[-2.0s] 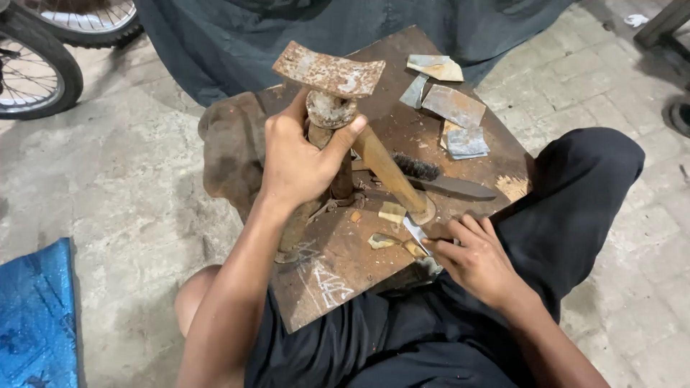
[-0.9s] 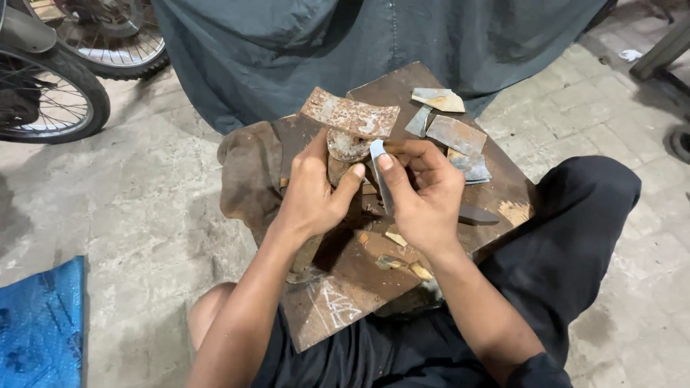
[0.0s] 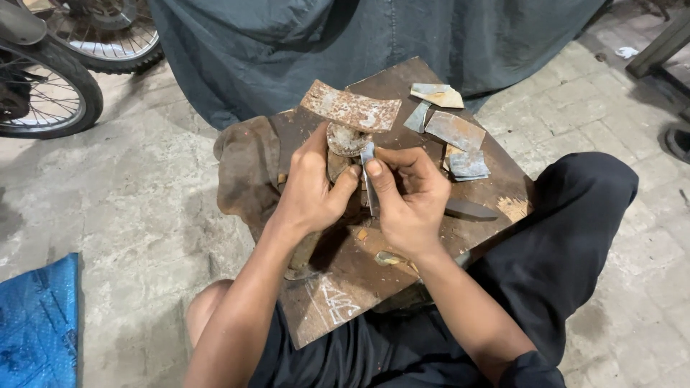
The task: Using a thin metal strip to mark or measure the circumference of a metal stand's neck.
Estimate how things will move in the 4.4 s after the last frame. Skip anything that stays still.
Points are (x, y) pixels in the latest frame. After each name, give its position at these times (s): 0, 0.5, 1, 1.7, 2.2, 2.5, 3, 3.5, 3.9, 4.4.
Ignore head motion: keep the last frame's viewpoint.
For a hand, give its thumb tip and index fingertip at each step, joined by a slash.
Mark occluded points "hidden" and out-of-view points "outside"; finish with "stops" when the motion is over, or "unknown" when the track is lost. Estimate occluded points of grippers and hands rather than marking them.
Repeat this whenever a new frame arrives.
thin metal blade strip: (369, 178) (367, 176) (366, 177) (389, 138) (394, 126) (387, 132) (398, 127) (386, 144) (388, 152) (390, 153)
left hand: (354, 174)/(352, 122) (351, 171)/(353, 121) (346, 170)/(354, 121) (343, 172)/(347, 118) (344, 173)/(345, 114) (344, 173)/(345, 115) (342, 172)/(344, 114) (344, 175)/(343, 114) (346, 176)/(343, 116) (345, 173)/(345, 110)
right hand: (369, 161)/(373, 154) (368, 165)/(377, 160) (367, 166)/(375, 167) (390, 145)/(381, 151) (380, 145)/(372, 151) (379, 145)/(370, 150) (375, 143)/(364, 154) (380, 150)/(370, 157) (381, 152)/(373, 161) (393, 154)/(382, 159)

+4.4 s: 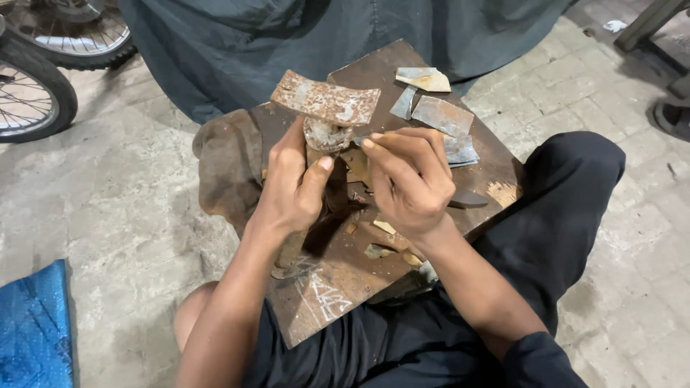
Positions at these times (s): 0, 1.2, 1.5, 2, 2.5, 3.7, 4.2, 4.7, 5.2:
left hand: (326, 163)/(322, 97) (325, 164)/(324, 102) (327, 162)/(325, 100) (330, 161)/(326, 100) (334, 163)/(334, 103) (328, 167)/(333, 111) (331, 168)/(335, 112) (332, 169)/(339, 114) (332, 168)/(334, 118)
right hand: (373, 141)/(361, 146) (376, 161)/(367, 161) (384, 141)/(371, 146) (379, 139)/(365, 137) (388, 135)/(378, 141) (367, 141)/(344, 150) (374, 127)/(357, 140) (368, 142)/(347, 155) (364, 146)/(347, 157)

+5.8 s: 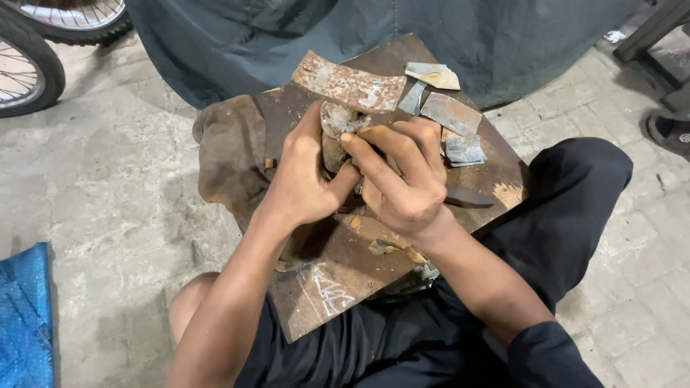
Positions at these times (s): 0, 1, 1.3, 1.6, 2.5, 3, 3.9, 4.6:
thin metal blade strip: hidden (378, 133) (380, 133) (380, 130) (369, 137) (350, 136) (371, 128) (372, 128)
left hand: (346, 169)/(350, 103) (341, 179)/(341, 108) (343, 180)/(343, 112) (340, 181)/(343, 112) (339, 180)/(319, 96) (324, 188)/(321, 109) (338, 193)/(328, 105) (331, 187)/(331, 104)
right hand: (359, 139)/(338, 138) (394, 134)/(391, 131) (371, 142)/(373, 140) (367, 143)/(371, 143) (337, 149)/(332, 141) (332, 153)/(327, 156) (365, 134)/(358, 142) (361, 149)/(343, 144)

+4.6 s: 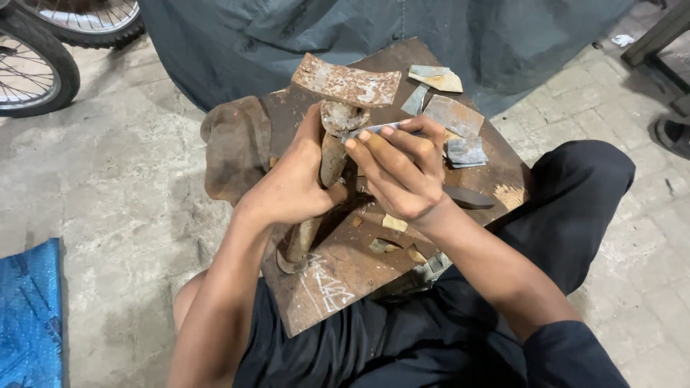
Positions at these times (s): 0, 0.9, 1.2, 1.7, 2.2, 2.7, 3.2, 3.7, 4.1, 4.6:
thin metal blade strip: (375, 129) (385, 116) (380, 119) (387, 121) (389, 125) (388, 134) hidden hidden hidden hidden
right hand: (364, 150)/(346, 145) (364, 134)/(365, 138) (362, 140)/(357, 140) (371, 137)/(363, 139) (377, 134)/(370, 137) (400, 137)/(390, 135) (396, 134)/(373, 136) (392, 130)/(366, 136) (380, 132)/(366, 149) (389, 128)/(371, 136)

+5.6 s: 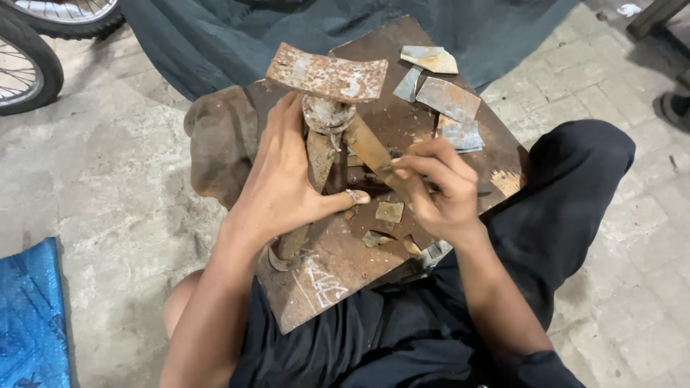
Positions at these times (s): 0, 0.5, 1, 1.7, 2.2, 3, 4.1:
thin metal blade strip: (386, 167) (370, 195) (369, 187) (379, 181) (354, 163) (337, 132) (331, 125)
left hand: (360, 199)/(303, 94) (358, 188)/(306, 93) (352, 189)/(305, 94) (397, 238)/(357, 198) (317, 164)/(318, 164) (310, 138)/(304, 127) (305, 129)/(299, 125)
right hand: (398, 170)/(397, 163) (384, 207)/(373, 196) (380, 198)/(380, 187) (382, 182)/(405, 142) (361, 168)/(376, 147) (371, 121)/(367, 122) (367, 112)/(360, 105)

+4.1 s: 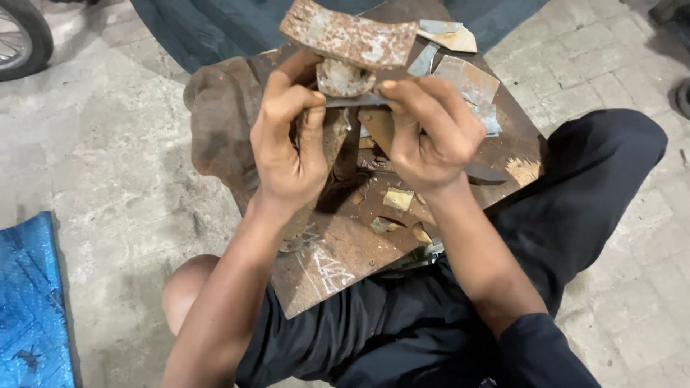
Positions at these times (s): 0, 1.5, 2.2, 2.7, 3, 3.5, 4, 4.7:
thin metal blade strip: (354, 101) (343, 108) (346, 113) (338, 103) (335, 101) (346, 107) (343, 101) (352, 105)
left hand: (324, 105)/(319, 99) (307, 119)/(305, 105) (304, 124)/(318, 116) (305, 107)/(317, 61) (302, 105)/(312, 61) (321, 123)/(331, 101) (320, 109)/(312, 61) (330, 123)/(321, 130)
right hand: (393, 88)/(388, 79) (372, 105)/(372, 102) (372, 120)/(379, 112) (359, 112)/(368, 105) (358, 110)/(363, 103) (370, 114)/(378, 102) (367, 110)/(375, 106) (378, 111)/(386, 97)

